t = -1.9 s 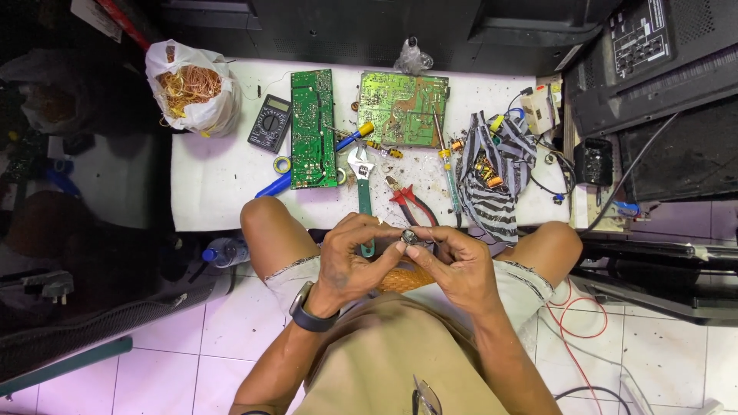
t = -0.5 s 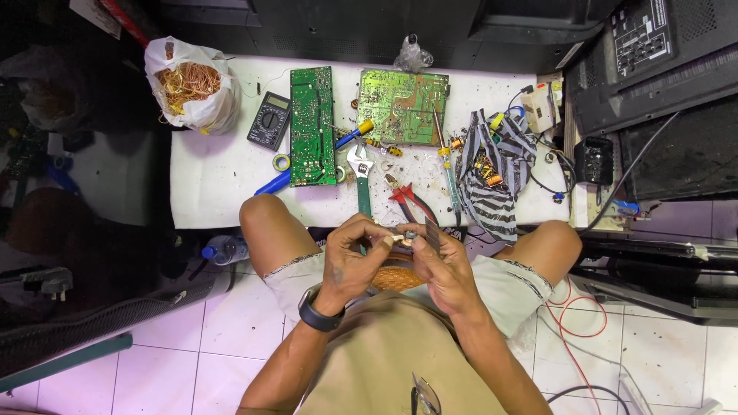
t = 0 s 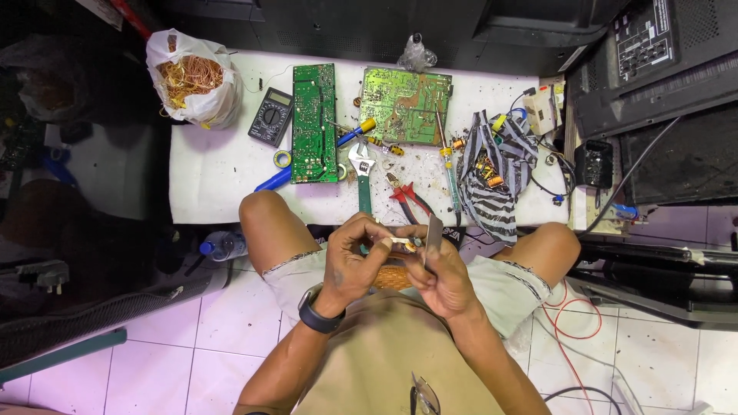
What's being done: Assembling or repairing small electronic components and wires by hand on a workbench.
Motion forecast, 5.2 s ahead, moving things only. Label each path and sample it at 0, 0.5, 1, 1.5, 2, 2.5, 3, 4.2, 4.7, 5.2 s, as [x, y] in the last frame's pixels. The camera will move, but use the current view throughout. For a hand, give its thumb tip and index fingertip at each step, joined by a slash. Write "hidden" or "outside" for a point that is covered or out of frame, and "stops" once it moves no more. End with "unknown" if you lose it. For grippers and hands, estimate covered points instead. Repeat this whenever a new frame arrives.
small copper coil inductor: [412, 244] [431, 245] [421, 243] [400, 231] [397, 232] [396, 242] [397, 241] stops
flat metal cutter blade: [434, 236] [455, 238] [445, 230] [442, 234] [412, 243] stops
strip of pale insulating tape: [399, 240] [355, 236] hidden hidden hidden hidden hidden hidden hidden hidden
left hand: [389, 238]/[390, 240] [360, 225]/[364, 238] [375, 215]/[380, 192] [396, 240]/[398, 215] [394, 237]/[400, 212] [399, 249]/[396, 225] [401, 248]/[394, 230] [401, 246]/[397, 233] [399, 245]/[395, 223] [404, 247]/[398, 231]
right hand: [427, 246]/[401, 227] [443, 243]/[418, 225] [434, 241]/[419, 230] [442, 244]/[419, 225] [415, 257]/[413, 225] [414, 258]/[408, 232] [415, 253]/[407, 230] [413, 253]/[405, 231] [411, 257]/[405, 226] [413, 251]/[405, 229]

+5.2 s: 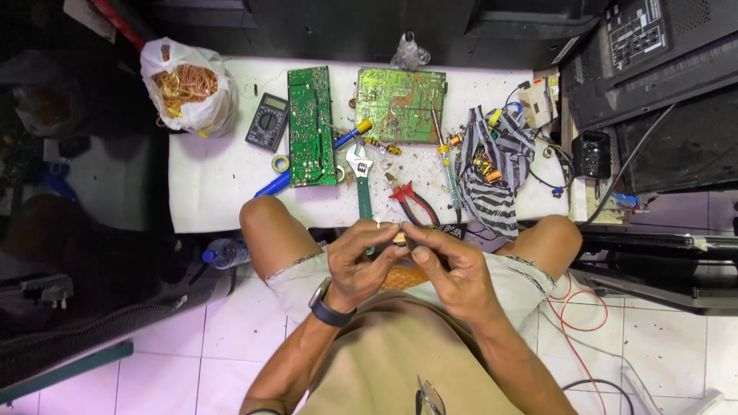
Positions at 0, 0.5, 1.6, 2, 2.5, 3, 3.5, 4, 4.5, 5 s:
small copper coil inductor: [399, 237] [394, 229] [377, 225] [384, 222] [387, 226] [387, 231] [395, 231] [395, 230] [396, 238] [401, 240]
flat metal cutter blade: [412, 244] [410, 242] [427, 251] [434, 231] [406, 223] [402, 239] [409, 239] stops
left hand: [402, 245]/[395, 230] [395, 236]/[388, 222] [378, 233]/[381, 212] [379, 227]/[386, 206] [388, 231]/[386, 208] [390, 238]/[385, 216] [398, 240]/[392, 221] [398, 237]/[390, 220] [398, 246]/[392, 226] [403, 250]/[397, 230]
right hand: [411, 249]/[402, 227] [423, 255]/[411, 225] [437, 226]/[429, 231] [413, 235]/[409, 202] [413, 235]/[400, 207] [404, 248]/[391, 217] [407, 248]/[399, 223] [406, 244]/[402, 221] [407, 252]/[401, 223] [413, 246]/[409, 224]

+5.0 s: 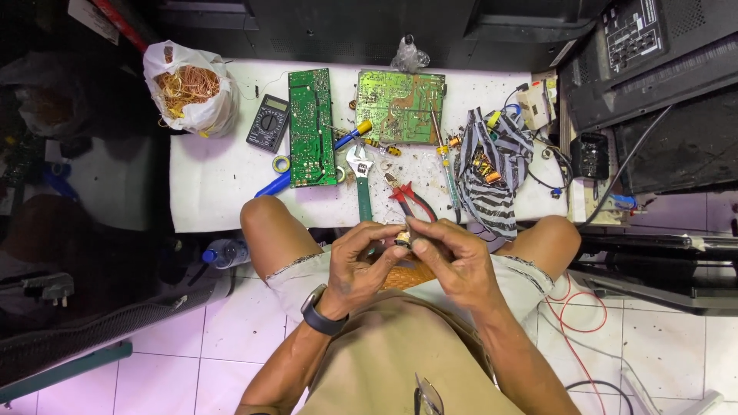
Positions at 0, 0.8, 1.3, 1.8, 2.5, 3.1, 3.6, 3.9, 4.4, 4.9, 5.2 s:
small copper coil inductor: [402, 237] [404, 236] [407, 236] [404, 233] [392, 239] [388, 220] [396, 232] [399, 235] [407, 237] stops
flat metal cutter blade: [412, 234] [414, 241] [418, 237] [421, 234] [432, 255] [428, 236] [410, 242] [412, 239] [418, 239] stops
left hand: [404, 248]/[399, 227] [408, 245]/[399, 226] [408, 243]/[402, 229] [403, 240]/[395, 224] [384, 237]/[403, 229] [386, 227]/[385, 201] [394, 240]/[394, 217] [398, 243]/[396, 222] [407, 247]/[406, 225] [415, 251]/[416, 230] [406, 243]/[407, 223]
right hand: [415, 244]/[411, 222] [415, 251]/[411, 230] [417, 248]/[416, 229] [428, 242]/[425, 220] [436, 235]/[425, 213] [439, 242]/[426, 216] [420, 239]/[410, 236] [424, 235]/[414, 239] [423, 238]/[416, 248] [427, 238]/[419, 255] [425, 240]/[414, 256]

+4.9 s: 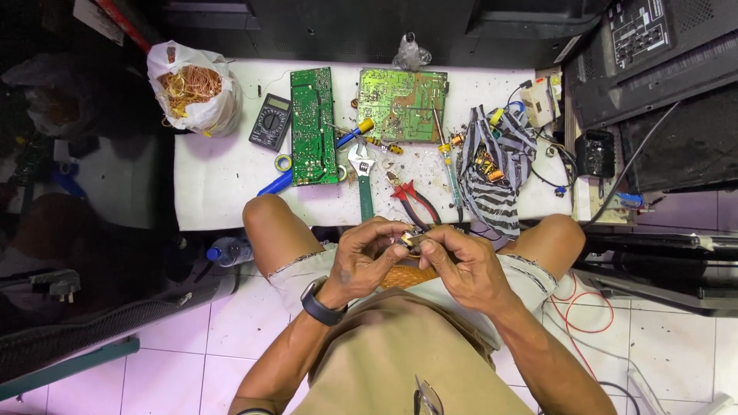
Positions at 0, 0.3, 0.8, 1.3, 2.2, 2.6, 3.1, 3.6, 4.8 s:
small copper coil inductor: [409, 239] [406, 235] [406, 236] [411, 241] [410, 239] [411, 241] [410, 241] [406, 235] [398, 223]
flat metal cutter blade: [420, 240] [417, 236] [417, 239] [420, 241] [421, 238] [423, 240] [416, 257] [442, 239] [416, 234]
left hand: [412, 250]/[413, 229] [404, 242]/[405, 222] [409, 246]/[408, 223] [412, 250]/[411, 229] [410, 247]/[411, 227] [408, 245]/[413, 229] [406, 245]/[413, 227] [405, 244]/[402, 220] [392, 228]/[394, 217]
right hand: [424, 237]/[417, 253] [422, 239]/[412, 254] [425, 236]/[415, 250] [423, 241]/[418, 262] [423, 239]/[425, 262] [425, 239]/[422, 263] [424, 247]/[421, 258] [420, 247]/[417, 236] [410, 246]/[412, 215]

